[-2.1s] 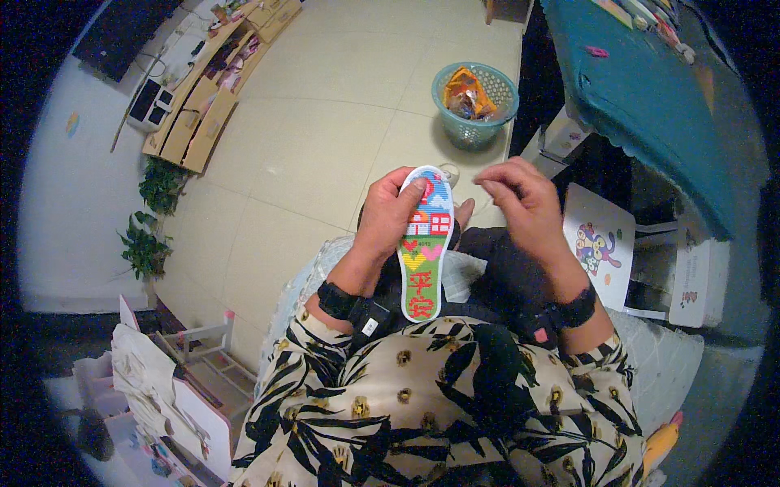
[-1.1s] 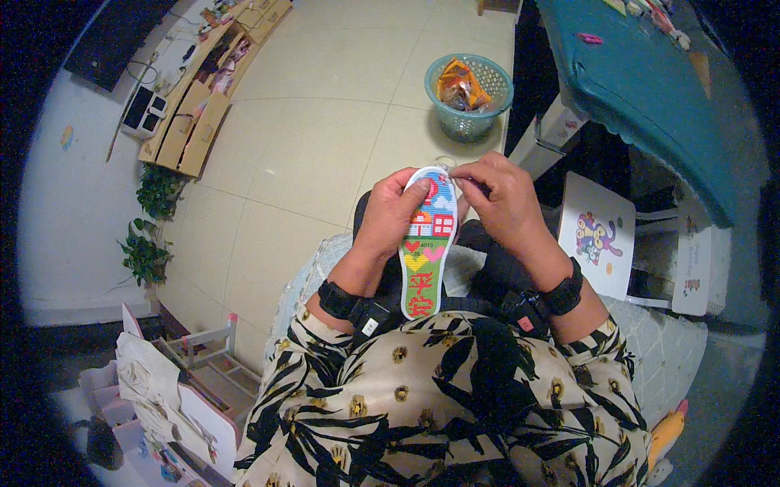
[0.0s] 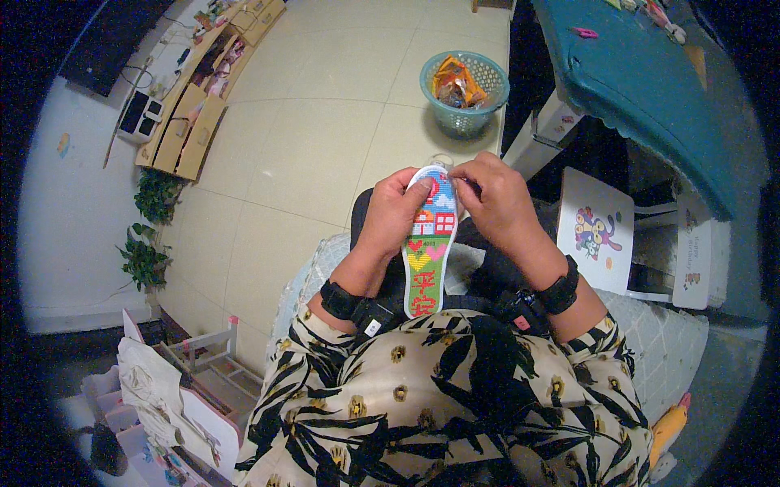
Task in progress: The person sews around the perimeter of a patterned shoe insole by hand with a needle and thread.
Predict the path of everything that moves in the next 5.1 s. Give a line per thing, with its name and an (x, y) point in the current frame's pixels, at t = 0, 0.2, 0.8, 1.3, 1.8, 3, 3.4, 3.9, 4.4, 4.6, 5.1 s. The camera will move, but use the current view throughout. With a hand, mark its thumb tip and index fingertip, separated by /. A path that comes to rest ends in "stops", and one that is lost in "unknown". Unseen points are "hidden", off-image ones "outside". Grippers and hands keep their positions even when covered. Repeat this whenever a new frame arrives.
patterned shoe insole: (428, 241) (428, 240) (440, 235) (433, 246) (416, 243) (410, 237) (404, 233) (403, 236) (402, 233) (399, 231) (394, 229)
sewing needle with thread: (447, 175) (448, 176) (467, 178) (492, 185) (585, 197) (432, 157) (424, 156) (421, 160) (411, 158) (407, 158) (397, 159)
left hand: (431, 180)/(439, 181) (431, 182)/(436, 182) (448, 191)/(450, 189) (458, 201)/(461, 208) (444, 193)/(444, 201) (417, 152)/(422, 184) (402, 149)/(415, 183) (403, 154)/(411, 184) (402, 157)/(408, 179) (406, 161)/(407, 177) (401, 162)/(402, 175)
right hand: (461, 182)/(461, 175) (461, 182)/(461, 176) (464, 173)/(465, 179) (506, 166)/(503, 173) (606, 191)/(603, 198) (462, 165)/(458, 157) (446, 168)/(440, 158) (440, 168)/(436, 162) (429, 163)/(428, 159) (423, 159)/(422, 158) (411, 161)/(410, 160)

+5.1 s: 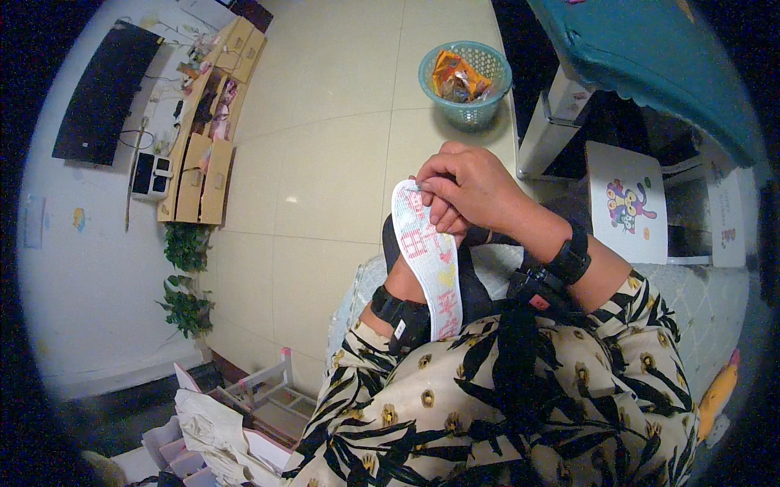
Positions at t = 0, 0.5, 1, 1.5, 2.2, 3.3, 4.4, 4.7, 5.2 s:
patterned shoe insole: (428, 254) (429, 257) (431, 255) (432, 257) (436, 253) (458, 267) (426, 224) (473, 239) (476, 244)
sewing needle with thread: (416, 184) (418, 184) (421, 184) (423, 185) (437, 178) (487, 189) (644, 162) (544, 168) (490, 167)
left hand: (420, 183)/(424, 198) (424, 181)/(426, 199) (423, 179)/(427, 200) (424, 181)/(429, 201) (425, 177)/(439, 191) (468, 202)/(466, 197) (393, 163)/(393, 164) (453, 168)/(457, 163) (463, 171)/(469, 169)
right hand: (430, 183)/(429, 182) (432, 186)/(431, 183) (436, 186)/(433, 182) (439, 186)/(437, 182) (456, 179)/(451, 174) (477, 198)/(470, 190) (668, 151)/(665, 149) (557, 168)/(554, 164) (508, 173)/(504, 164)

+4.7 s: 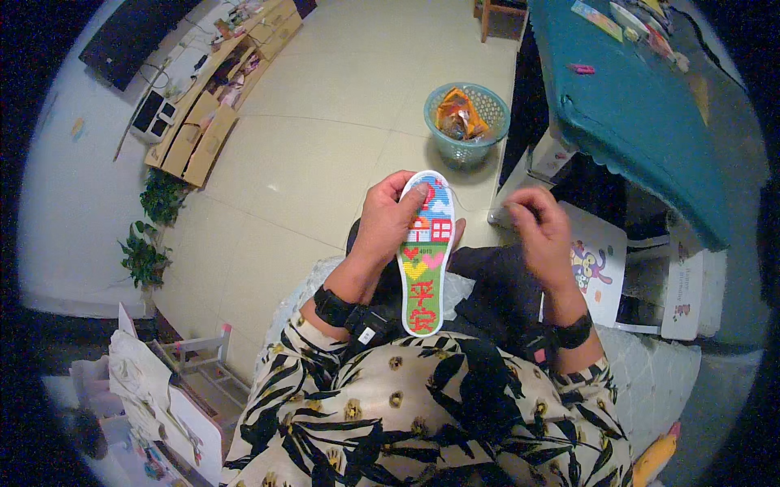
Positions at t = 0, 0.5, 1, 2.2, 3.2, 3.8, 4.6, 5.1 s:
patterned shoe insole: (425, 251) (427, 254) (428, 256) (427, 255) (441, 265) (434, 272) (413, 259) (411, 256)
sewing needle with thread: (502, 203) (455, 190) (454, 190) (455, 188) (482, 213) (518, 227) (559, 244) (481, 195)
left hand: (424, 185)/(429, 183) (431, 189)/(438, 189) (434, 191)/(440, 190) (437, 192)/(440, 191) (463, 218)/(463, 224) (456, 221)/(457, 229) (419, 188)/(428, 194) (414, 184)/(421, 194)
right hand: (514, 206)/(513, 202) (468, 199)/(467, 190) (467, 196)/(465, 190) (469, 194)/(470, 189) (488, 202)/(483, 208) (551, 201)/(550, 201) (576, 239)/(579, 245) (491, 198)/(489, 192)

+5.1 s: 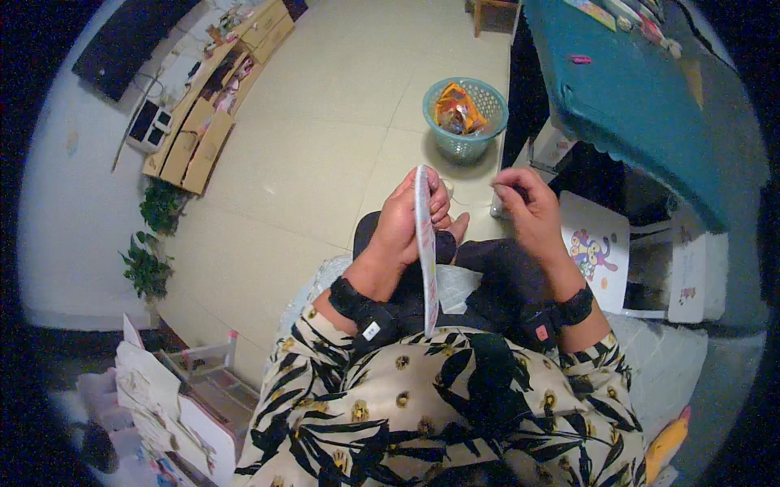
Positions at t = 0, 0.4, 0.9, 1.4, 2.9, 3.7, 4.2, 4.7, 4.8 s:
patterned shoe insole: (425, 248) (415, 253) (418, 253) (419, 239) (419, 247) (418, 255) (428, 253) (435, 265) (436, 265)
sewing needle with thread: (491, 185) (425, 188) (427, 188) (443, 184) (442, 183) (438, 187) (457, 188) (472, 197) (475, 198)
left hand: (426, 176)/(433, 186) (418, 180)/(432, 201) (424, 186)/(436, 204) (427, 179)/(438, 187) (434, 185)/(449, 208) (437, 189)/(440, 228) (446, 190)/(450, 196) (459, 211)/(465, 212) (460, 210)/(465, 211)
right hand: (501, 188)/(498, 183) (443, 194)/(438, 184) (442, 195)/(442, 187) (461, 193)/(455, 182) (458, 191)/(457, 183) (456, 192)/(454, 186) (473, 193)/(469, 187) (473, 208)/(471, 204) (473, 208)/(469, 205)

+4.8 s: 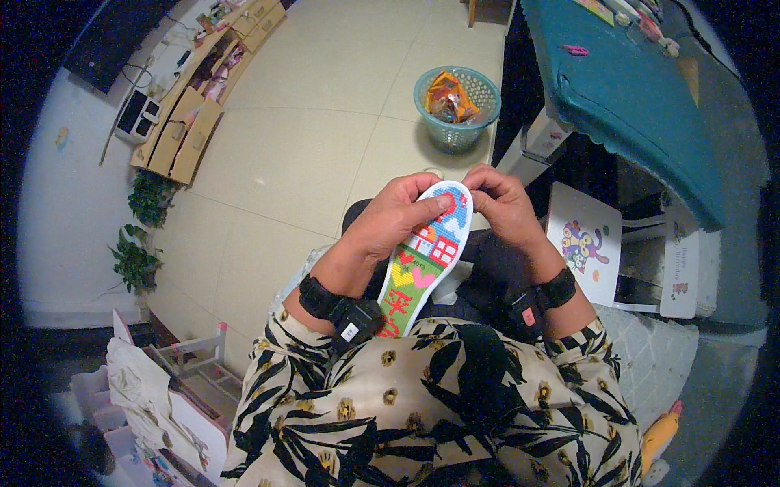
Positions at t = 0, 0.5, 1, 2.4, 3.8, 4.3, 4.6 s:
patterned shoe insole: (425, 256) (426, 258) (419, 237) (461, 233) stops
sewing needle with thread: (466, 186) (467, 188) (453, 200) (480, 168) (537, 184) (479, 159) (476, 160)
left hand: (450, 199)/(456, 200) (451, 201)/(454, 204) (414, 166)/(425, 172) (446, 168)/(452, 177) (451, 162)/(458, 165) stops
right hand: (464, 196)/(460, 194) (468, 191)/(464, 183) (457, 200)/(452, 203) (493, 181)/(492, 169) (546, 191)/(546, 187) (491, 169)/(490, 162) (488, 168)/(488, 163)

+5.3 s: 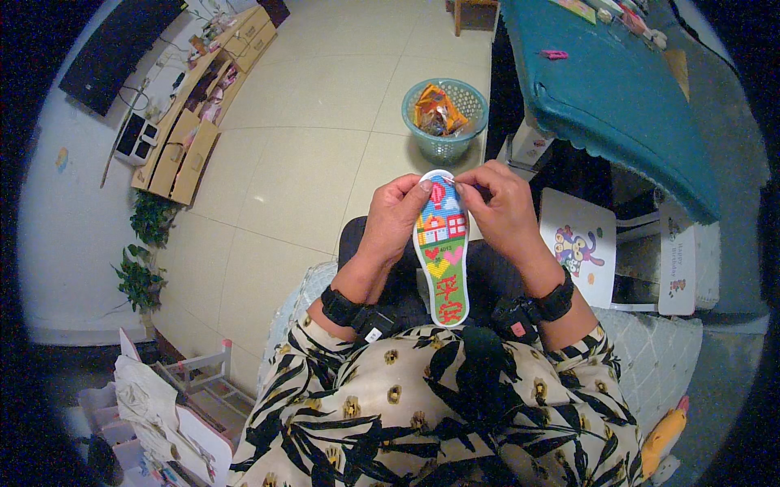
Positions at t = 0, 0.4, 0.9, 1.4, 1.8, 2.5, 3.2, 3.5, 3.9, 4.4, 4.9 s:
patterned shoe insole: (442, 246) (441, 246) (443, 245) (429, 232) (444, 238) (432, 251) (418, 248) (427, 236) (405, 252) stops
sewing needle with thread: (452, 181) (451, 182) (452, 182) (452, 181) (474, 189) (523, 185) (550, 215) (530, 177) (417, 180) (416, 185) (424, 184)

